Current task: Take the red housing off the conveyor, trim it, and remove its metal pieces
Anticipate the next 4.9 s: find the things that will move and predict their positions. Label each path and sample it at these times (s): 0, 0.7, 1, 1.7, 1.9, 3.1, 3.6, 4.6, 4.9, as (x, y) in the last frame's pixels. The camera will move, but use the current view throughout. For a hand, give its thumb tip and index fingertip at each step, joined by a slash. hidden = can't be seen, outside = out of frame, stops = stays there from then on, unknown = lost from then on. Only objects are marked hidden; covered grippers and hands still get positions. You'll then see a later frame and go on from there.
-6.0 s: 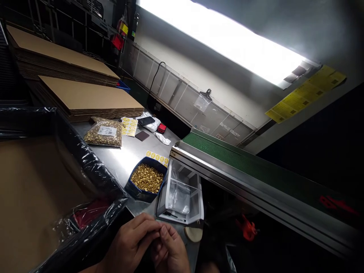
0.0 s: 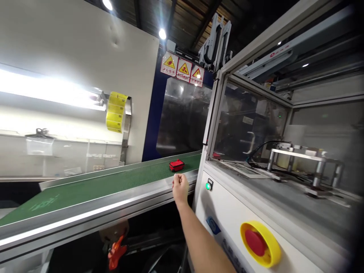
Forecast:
red and black plastic housing: (176, 165) (157, 161) outside hidden hidden hidden hidden hidden hidden
right hand: (177, 173)/(175, 178) (149, 162)/(165, 157) outside outside outside unknown

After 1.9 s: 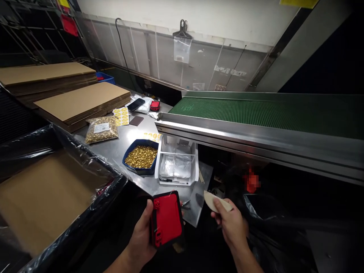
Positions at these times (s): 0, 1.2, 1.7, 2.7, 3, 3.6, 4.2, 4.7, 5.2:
red and black plastic housing: (167, 219) (176, 228) (181, 236) (172, 238) (172, 239) (169, 243) (170, 233) (171, 245) (170, 250)
beige half-round pad: (217, 202) (194, 230) (218, 221) (189, 247) (216, 224) (197, 190) stops
left hand: (152, 198)/(177, 201) (166, 208)/(177, 200) (165, 206)/(188, 204) (163, 210)/(179, 206) (160, 209)/(181, 206) (156, 232)/(177, 213) (179, 272)/(179, 210) outside/(178, 219) outside/(178, 223)
right hand: (214, 200)/(217, 206) (186, 239)/(181, 235) (209, 218)/(211, 215) (181, 250)/(176, 232) (203, 219)/(203, 211) (196, 189)/(200, 184) (183, 235)/(180, 213) outside/(180, 219) (184, 263)/(179, 221)

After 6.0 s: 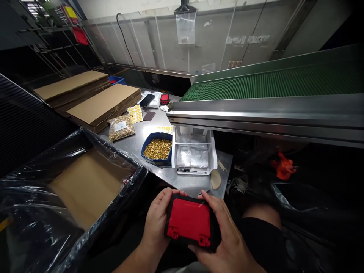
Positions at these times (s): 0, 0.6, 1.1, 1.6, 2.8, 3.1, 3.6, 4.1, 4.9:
red and black plastic housing: (191, 221) (179, 219) (179, 222) (179, 228) (186, 244) (185, 248) (187, 252) (188, 255) (186, 242)
metal nail clipper: (200, 194) (200, 194) (204, 196) (181, 218) (186, 223) (183, 224) (184, 224) (185, 224) (183, 227)
left hand: (174, 189)/(180, 193) (164, 192)/(182, 188) (158, 191)/(177, 188) (160, 192)/(180, 191) (165, 197)/(189, 199) (168, 197)/(191, 202) (173, 198)/(194, 206) (175, 198)/(196, 208) (166, 196)/(187, 199)
right hand: (196, 242)/(205, 196) (205, 203)/(199, 201) (206, 199)/(205, 198) (182, 225)/(180, 225) (190, 229)/(189, 230) (186, 231)/(183, 228) (189, 231)/(184, 232) (189, 231)/(189, 233) (189, 235)/(186, 234)

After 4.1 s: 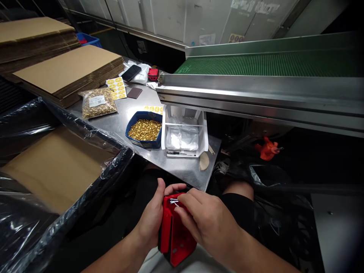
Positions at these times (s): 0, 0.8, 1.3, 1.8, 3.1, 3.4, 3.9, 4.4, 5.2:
red and black plastic housing: (177, 229) (174, 219) (174, 216) (176, 222) (188, 213) (195, 208) (197, 210) (199, 200) (201, 205)
metal nail clipper: (177, 202) (175, 205) (171, 207) (178, 196) (205, 190) (205, 185) (203, 181) (217, 178) (220, 178)
left hand: (165, 179)/(185, 187) (154, 177)/(177, 179) (151, 180)/(175, 178) (156, 177)/(178, 180) (167, 180)/(178, 182) (185, 205)/(184, 186) (197, 220)/(193, 194) (196, 220)/(188, 202) (172, 189)/(176, 202)
right hand: (179, 209)/(178, 210) (179, 211)/(176, 211) (172, 206)/(169, 215) (183, 205)/(179, 196) (207, 196)/(202, 197) (209, 180)/(202, 189) (205, 179)/(201, 189) (219, 174)/(211, 183) (224, 175)/(215, 185)

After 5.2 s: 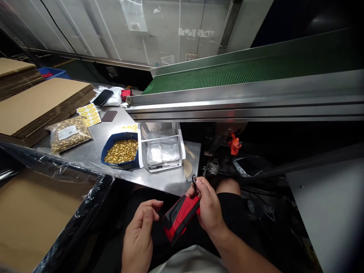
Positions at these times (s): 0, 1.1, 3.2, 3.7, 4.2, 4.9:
red and black plastic housing: (181, 217) (175, 243) hidden hidden (157, 254) (167, 260)
metal nail clipper: (195, 184) (181, 204) (174, 183) (171, 181) (174, 183) (174, 183)
left hand: (150, 209)/(157, 221) (178, 226)/(183, 208) unknown
right hand: (198, 180)/(193, 192) (185, 200)/(180, 203) (174, 185)/(174, 185) (171, 186)/(169, 180) (184, 193)/(182, 193) (174, 241)/(168, 232)

